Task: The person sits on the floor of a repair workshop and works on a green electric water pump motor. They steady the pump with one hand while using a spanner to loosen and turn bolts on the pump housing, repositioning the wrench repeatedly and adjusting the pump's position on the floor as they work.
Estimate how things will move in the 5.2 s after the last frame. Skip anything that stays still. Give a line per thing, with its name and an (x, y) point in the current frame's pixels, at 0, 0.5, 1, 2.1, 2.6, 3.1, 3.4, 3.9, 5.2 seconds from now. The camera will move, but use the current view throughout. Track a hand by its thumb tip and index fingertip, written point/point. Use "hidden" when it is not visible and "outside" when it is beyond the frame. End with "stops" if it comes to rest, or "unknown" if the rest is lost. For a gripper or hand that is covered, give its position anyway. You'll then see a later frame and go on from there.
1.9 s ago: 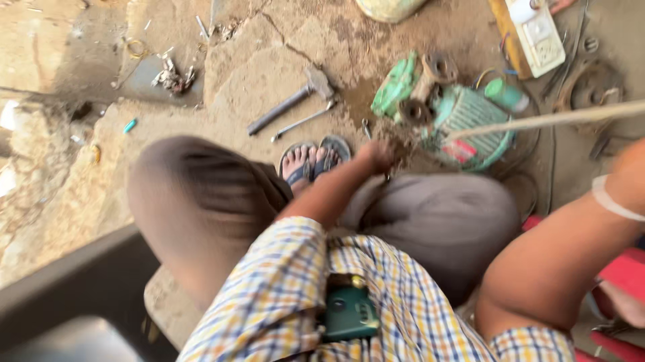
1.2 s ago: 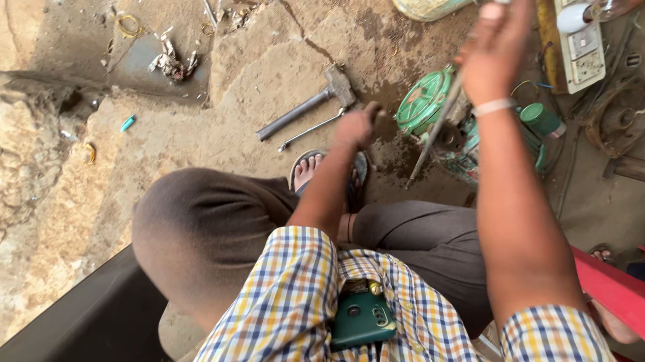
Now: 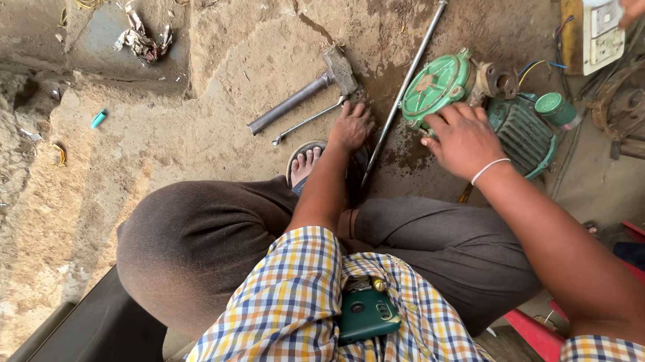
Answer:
long steel socket bar: (404, 90) (404, 90) (404, 90) (402, 121) (415, 143) (415, 143) (396, 117) (401, 116) (472, 16)
left hand: (369, 128)/(372, 120) (335, 134)/(338, 121) (377, 129)/(383, 107) (387, 134)/(391, 125) (414, 33)/(407, 23) (361, 79)/(357, 76) (385, 176)/(390, 167) (391, 138)/(392, 128) unknown
right hand: (426, 142)/(433, 118) (434, 144)/(443, 119) (438, 142)/(445, 121) (471, 117)/(478, 102) (453, 77)/(492, 51) (442, 81)/(467, 63) (427, 125)/(436, 105) (438, 135)/(448, 119) (441, 72)/(477, 46)

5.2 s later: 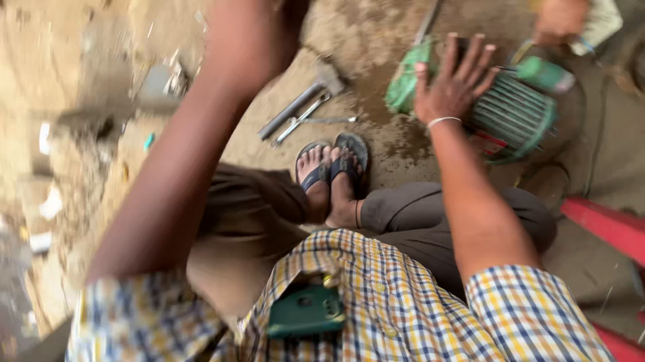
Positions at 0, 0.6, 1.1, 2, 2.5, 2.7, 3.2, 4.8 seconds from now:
right hand: (421, 62)/(454, 34) (411, 65)/(445, 36) (406, 65)/(440, 32) (416, 58)/(453, 32) (413, 59)/(450, 29) (406, 62)/(442, 29) (407, 61)/(442, 29) (418, 58)/(452, 26)

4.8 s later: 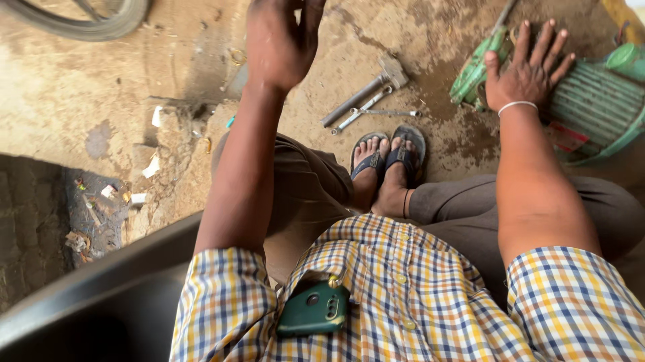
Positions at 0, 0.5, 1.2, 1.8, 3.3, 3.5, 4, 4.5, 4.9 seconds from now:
hammer: (365, 93) (365, 93) (369, 92) (366, 48) stops
steel ring spanner: (362, 110) (362, 110) (362, 110) (371, 101) (399, 80) (456, 41) (466, 44) (475, 47) (475, 44)
right hand: (488, 52)/(529, 21) (494, 45)/(549, 21) (503, 65)/(546, 41) (522, 60)/(573, 47) (507, 54)/(554, 33) (503, 56)/(551, 35) (496, 62)/(546, 40) stops

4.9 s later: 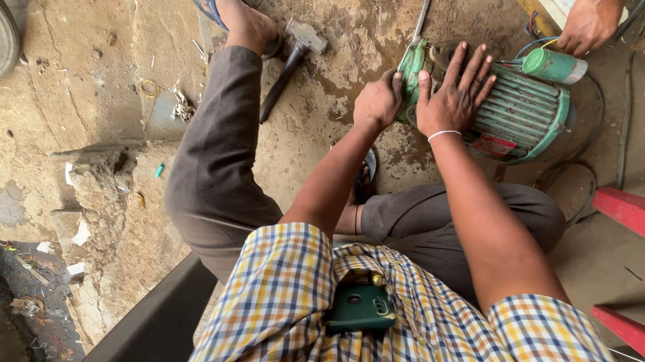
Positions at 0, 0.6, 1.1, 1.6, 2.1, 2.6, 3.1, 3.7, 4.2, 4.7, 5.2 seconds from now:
steel ring spanner: (396, 69) (398, 76) (398, 70) (367, 121) (379, 131) (374, 128) (372, 133) (371, 140) (366, 131) (373, 125) (351, 123)
left hand: (398, 75)/(394, 71) (385, 85)/(384, 85) (389, 82)/(384, 86) (363, 138)/(361, 125) (375, 148)/(373, 137) (369, 140)/(366, 138) (361, 160)/(364, 132) (369, 152)/(365, 147) (365, 142)/(365, 148) (365, 132)/(367, 144) (354, 137)/(351, 133)
right hand: (423, 70)/(466, 43) (418, 81)/(466, 51) (422, 78)/(469, 45) (424, 71)/(469, 37) (421, 62)/(466, 32) (417, 62)/(463, 31) (416, 64)/(464, 32) (418, 67)/(466, 37) (431, 61)/(478, 29) (445, 60)/(485, 29) (447, 61)/(501, 50)

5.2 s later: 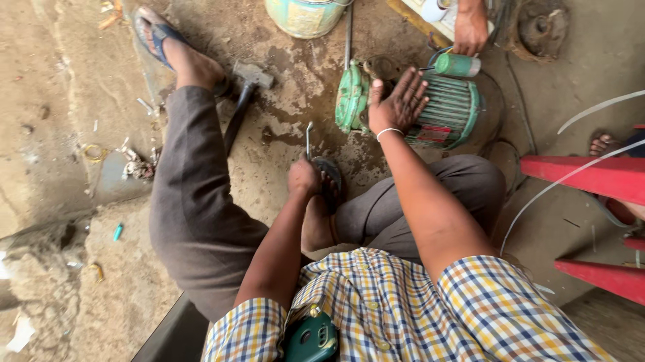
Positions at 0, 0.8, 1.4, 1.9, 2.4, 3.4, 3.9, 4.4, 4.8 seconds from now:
steel ring spanner: (307, 151) (309, 134) (292, 108) (304, 128) (321, 98) (337, 99) (336, 99) (319, 99) (332, 105)
left hand: (313, 162)/(309, 160) (313, 146)/(306, 137) (310, 131)/(306, 121) (306, 136)/(300, 129) (322, 111)/(316, 101) (333, 114)/(333, 97) (334, 114)/(333, 99) (332, 119)/(319, 95) (326, 128)/(337, 106)
right hand: (377, 79)/(415, 64) (358, 83)/(390, 55) (357, 83)/(388, 56) (356, 86)/(383, 57) (362, 88)/(384, 62) (370, 93)/(389, 65) (369, 91)/(388, 64) (363, 85)/(381, 61) (358, 90)/(376, 64)

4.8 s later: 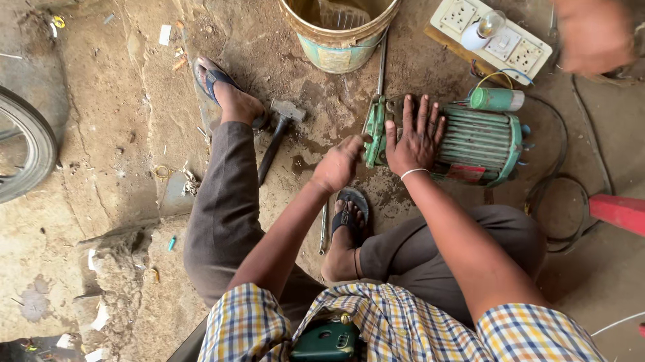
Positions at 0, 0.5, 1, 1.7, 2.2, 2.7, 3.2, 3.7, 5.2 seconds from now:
steel ring spanner: (363, 136) (386, 50) (380, 94) (369, 118) (377, 126) (357, 125) (372, 126) (376, 125) (370, 167)
left hand: (356, 158)/(367, 137) (400, 54)/(389, 47) (383, 103)/(383, 93) (366, 130)/(363, 121) (376, 134)/(376, 116) (364, 122)/(357, 113) (368, 148)/(367, 124) (366, 149)/(371, 123) (370, 167)/(371, 167)
right hand: (389, 122)/(410, 95) (394, 130)/(414, 104) (396, 132)/(415, 106) (405, 122)/(428, 97) (405, 124)/(427, 99) (402, 122)/(425, 96) (402, 125)/(426, 99) (402, 124)/(424, 98) (399, 117)/(423, 93)

